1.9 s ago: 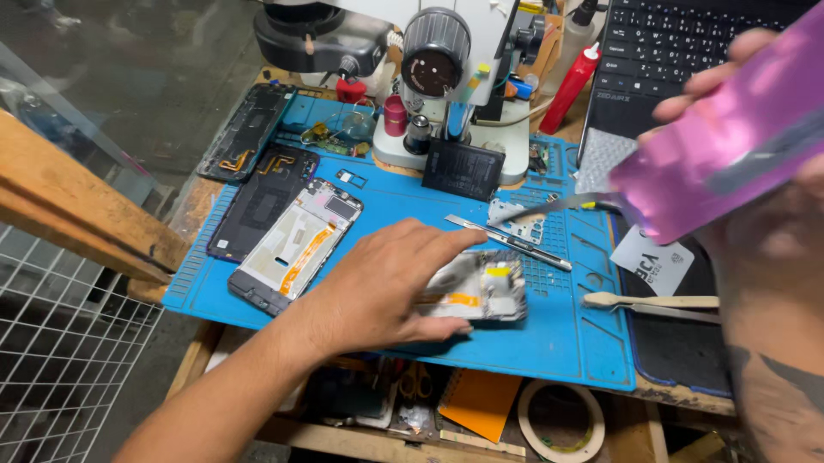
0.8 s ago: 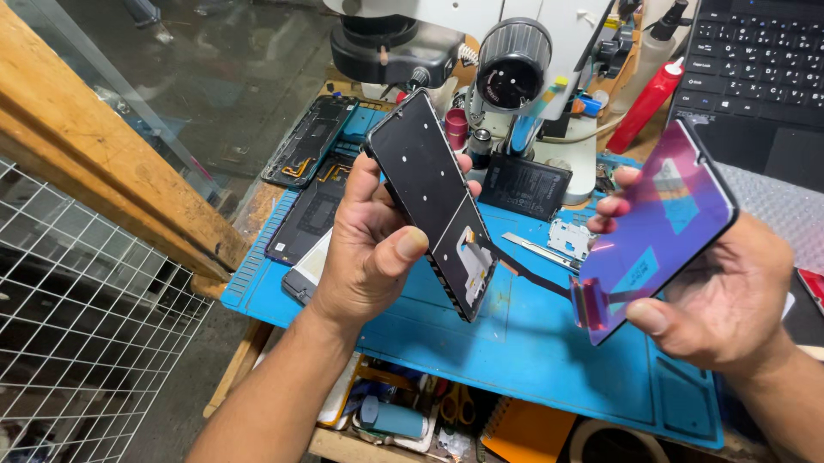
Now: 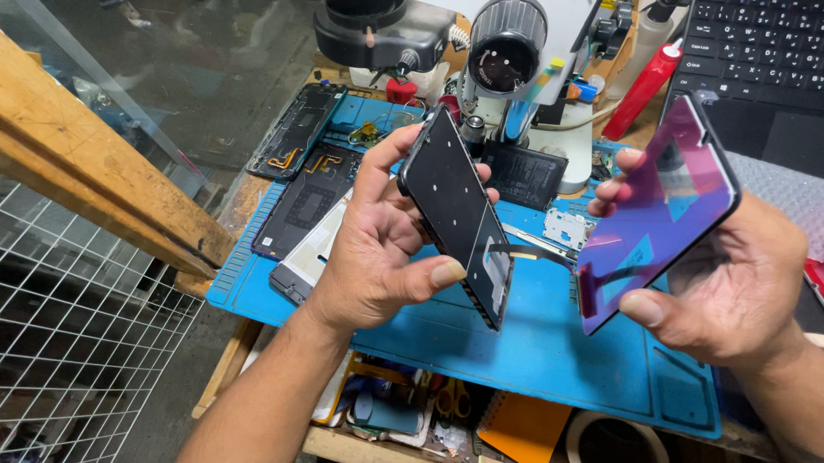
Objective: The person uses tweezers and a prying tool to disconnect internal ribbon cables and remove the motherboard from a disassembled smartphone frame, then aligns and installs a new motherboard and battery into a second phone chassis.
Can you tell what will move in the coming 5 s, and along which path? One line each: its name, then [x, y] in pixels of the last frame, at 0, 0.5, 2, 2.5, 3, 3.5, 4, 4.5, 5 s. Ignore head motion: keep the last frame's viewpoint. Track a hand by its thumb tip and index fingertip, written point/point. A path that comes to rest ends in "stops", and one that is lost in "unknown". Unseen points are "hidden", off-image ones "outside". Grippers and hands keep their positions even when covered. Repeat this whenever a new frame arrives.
phone chassis with black front and yellow-taped motherboard: [458, 216] [445, 206] [497, 274] [502, 278] [453, 256] [428, 247] [411, 240] [410, 234] [439, 227]
phone screen with pink backing film and ribbon cable: [657, 212] [776, 164] [553, 302] [553, 302] [553, 302] [553, 302] [533, 297] [710, 250] [710, 144]
left hand: [457, 278]/[425, 126] [446, 247]/[418, 122] [485, 345]/[512, 211] [488, 349]/[521, 214] [407, 249]/[477, 173] [371, 216]/[467, 171] [351, 200]/[463, 179] [351, 203]/[455, 168] [406, 253]/[444, 146]
right hand: [619, 294]/[638, 159] [813, 120]/[749, 82] [530, 280]/[532, 247] [540, 254]/[552, 251] [599, 193]/[645, 139] [551, 331]/[552, 246] [555, 350]/[535, 264] [715, 277]/[659, 196] [715, 229]/[688, 134]

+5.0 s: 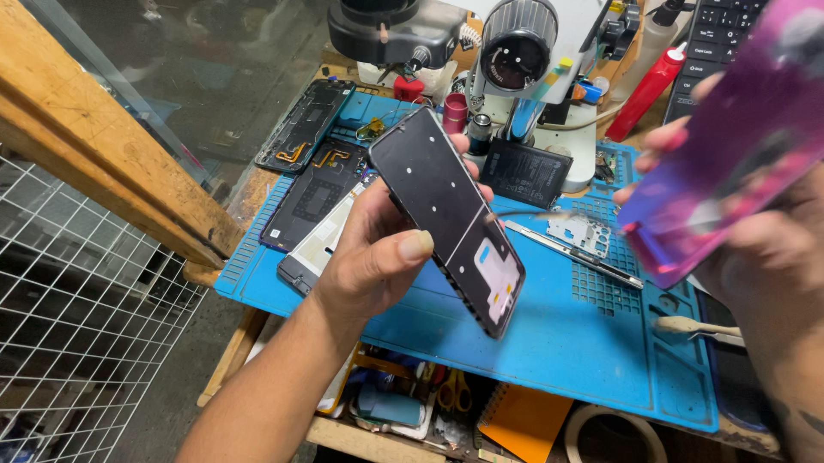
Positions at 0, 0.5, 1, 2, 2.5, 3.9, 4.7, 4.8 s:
phone chassis with black front and yellow-taped motherboard: [449, 221] [444, 201] [443, 205] [502, 233] [500, 234] [488, 226] [472, 237] [471, 236]
phone screen with pink backing film and ribbon cable: [727, 141] [676, 169] [605, 209] [544, 224] [523, 230] [498, 223] [479, 225] [477, 225]
left hand: [418, 245]/[455, 141] [433, 242]/[440, 129] [427, 241]/[440, 129] [512, 297]/[501, 179] [507, 301]/[501, 187] [505, 299]/[498, 189] [459, 227]/[469, 167] [453, 223]/[465, 168]
right hand: [725, 228]/[698, 135] [662, 269]/[654, 158] [608, 301]/[609, 172] [541, 304]/[552, 173] [528, 312]/[533, 185] [521, 316]/[516, 214] [505, 343]/[511, 233] [514, 304]/[515, 233]

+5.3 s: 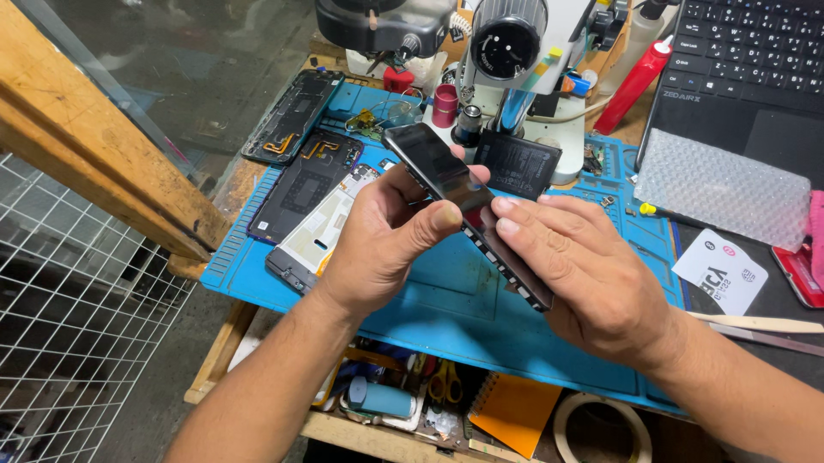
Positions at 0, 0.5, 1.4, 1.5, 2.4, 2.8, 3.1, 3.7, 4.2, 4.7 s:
phone chassis with black front and yellow-taped motherboard: [465, 226] [461, 249] [442, 273] [450, 259] [486, 235] [481, 230] [477, 244] [476, 222] [478, 220] [472, 234]
phone screen with pink backing film and ribbon cable: [469, 213] [472, 238] [461, 259] [462, 243] [492, 226] [488, 221] [491, 230] [478, 204] [479, 204] [471, 204]
left hand: [451, 212]/[460, 157] [452, 243]/[480, 163] [425, 291]/[481, 178] [433, 251]/[471, 160] [447, 191]/[491, 202] [438, 188]/[481, 188] [437, 192]/[495, 181] [490, 243]/[438, 159] [493, 242]/[433, 162] [498, 256]/[434, 150]
right hand: [529, 263]/[506, 219] [499, 299]/[494, 257] [509, 331]/[481, 304] [522, 301]/[506, 267] [533, 293]/[528, 234] [521, 272]/[526, 228] [543, 263]/[538, 241] [539, 232]/[525, 192] [533, 233]/[515, 198] [542, 234]/[520, 195]

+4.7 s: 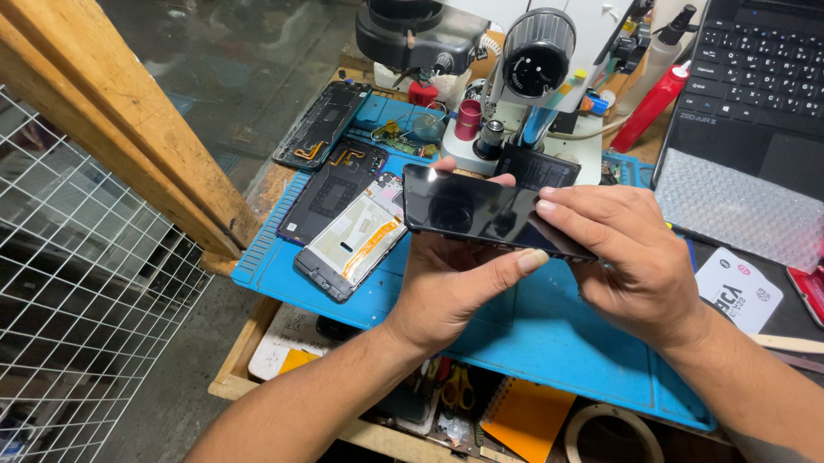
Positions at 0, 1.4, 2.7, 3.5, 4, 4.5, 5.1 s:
phone chassis with black front and yellow-taped motherboard: [496, 242] [486, 277] [522, 297] [525, 309] [531, 305] [529, 295] [545, 292]
phone screen with pink backing film and ribbon cable: [496, 213] [494, 238] hidden hidden hidden hidden hidden
left hand: [521, 264]/[461, 161] [533, 288]/[446, 184] [503, 346]/[518, 258] [512, 351]/[534, 272] [512, 340]/[532, 269] [518, 336]/[526, 270] [544, 304]/[544, 275]
right hand: [562, 245]/[544, 206] [568, 259]/[544, 207] [632, 296]/[640, 260] [618, 311]/[627, 274] [626, 297]/[637, 266] [592, 314]/[600, 276] [567, 307]/[570, 286]

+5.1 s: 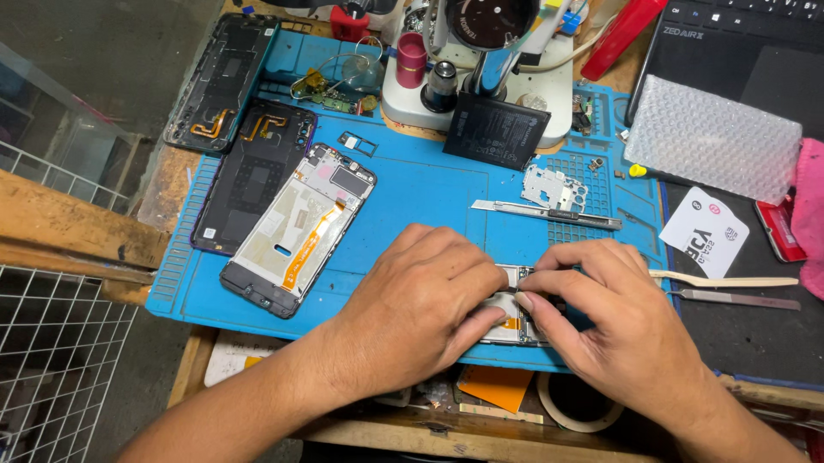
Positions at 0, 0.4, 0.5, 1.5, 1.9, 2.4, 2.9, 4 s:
left hand: [501, 319]/[500, 286] [495, 310]/[495, 292] [494, 311]/[494, 295] [495, 313]/[495, 296] [510, 343]/[503, 267] [510, 354]/[503, 260] [494, 350]/[508, 245] [494, 355]/[508, 232]
right hand: [527, 306]/[531, 283] [555, 293]/[555, 271] [573, 293]/[572, 266] [554, 322]/[534, 285] [548, 336]/[532, 287] [543, 340]/[526, 287] [656, 316]/[676, 276] [731, 314]/[744, 302]

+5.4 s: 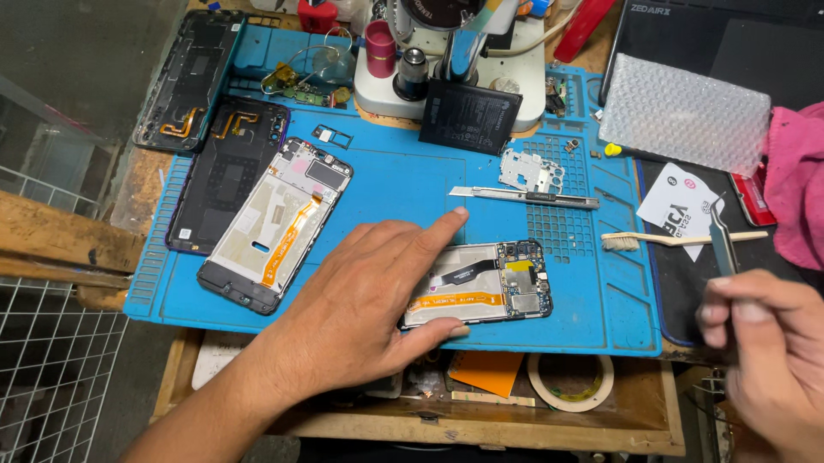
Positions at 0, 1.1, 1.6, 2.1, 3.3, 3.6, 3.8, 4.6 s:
curved metal tweezers: [725, 260] [680, 352] [686, 348] [583, 340] [546, 352] [716, 344] [713, 290] hidden
left hand: [459, 334]/[458, 211] [456, 336]/[459, 221] [455, 333]/[458, 235] [456, 333]/[453, 226] [453, 332]/[481, 272] [447, 332]/[480, 269] [447, 334]/[481, 273] [453, 335]/[472, 243]
right hand: [742, 307]/[730, 295] [662, 341]/[653, 310] [645, 342]/[649, 315] [546, 336]/[549, 309] [516, 343]/[515, 322] [642, 328]/[644, 311] [695, 289]/[717, 280] [495, 133]/[513, 71]

